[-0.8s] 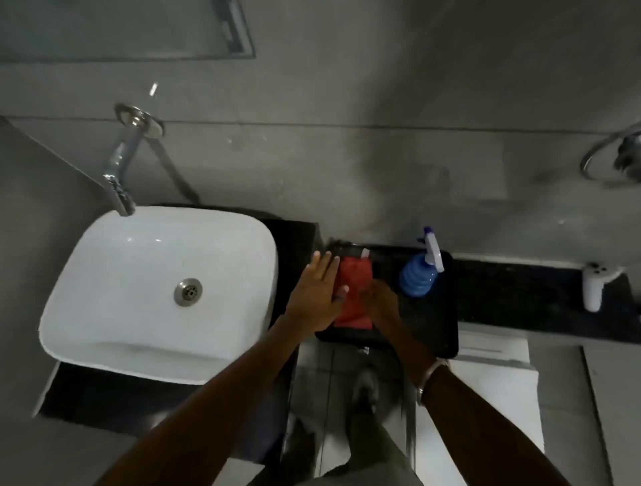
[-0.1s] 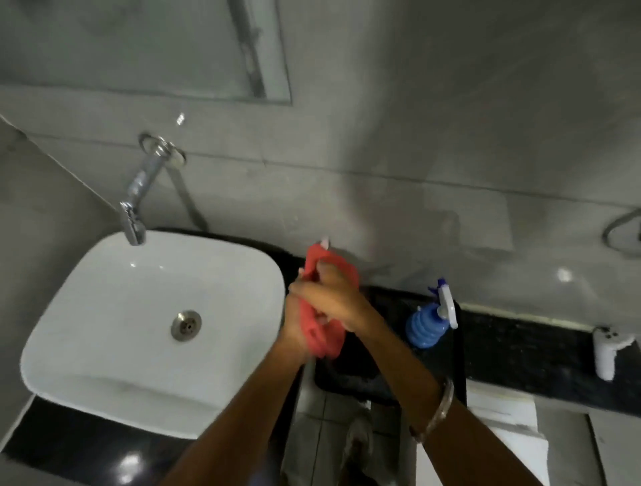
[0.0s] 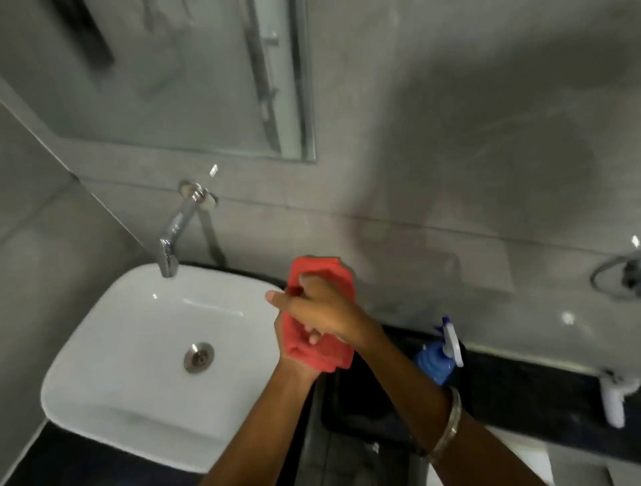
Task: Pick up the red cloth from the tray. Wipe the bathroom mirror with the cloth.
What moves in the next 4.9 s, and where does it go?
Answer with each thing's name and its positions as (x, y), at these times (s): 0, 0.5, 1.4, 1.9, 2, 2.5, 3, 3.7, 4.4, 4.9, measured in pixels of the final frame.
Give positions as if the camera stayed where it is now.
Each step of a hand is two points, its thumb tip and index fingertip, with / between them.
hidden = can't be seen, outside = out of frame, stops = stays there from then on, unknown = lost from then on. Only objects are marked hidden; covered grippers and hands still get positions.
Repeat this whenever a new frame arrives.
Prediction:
red cloth: (319, 314) (72, 11) hidden hidden hidden hidden hidden (272, 74) hidden hidden
right hand: (267, 291)/(296, 311) outside unknown

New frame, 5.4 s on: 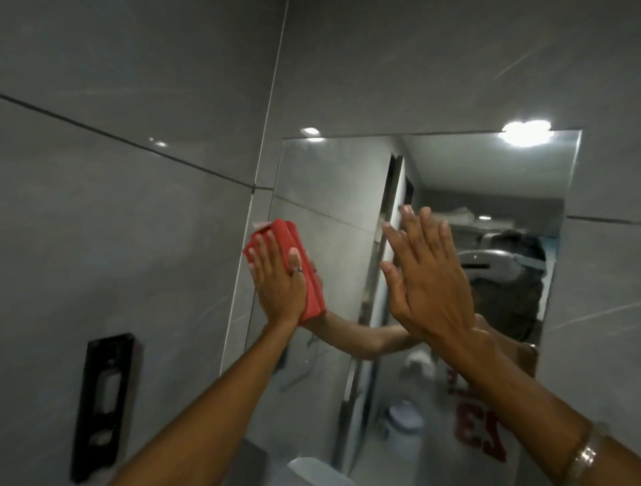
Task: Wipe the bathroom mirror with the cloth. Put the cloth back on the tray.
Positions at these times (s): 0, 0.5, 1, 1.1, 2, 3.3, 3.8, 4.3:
red cloth: (286, 272) (270, 390) (297, 432) (336, 450) (432, 315) (467, 445) outside outside
left hand: (293, 248)/(267, 233) (283, 378)/(267, 343) (311, 419)/(286, 385) (360, 441)/(334, 397) (455, 293)/(410, 260) (490, 459)/(493, 403) unknown
right hand: (386, 261)/(392, 220) (349, 360)/(354, 314) (420, 408)/(422, 357) (440, 412)/(440, 361) (583, 356)/(582, 299) outside unknown

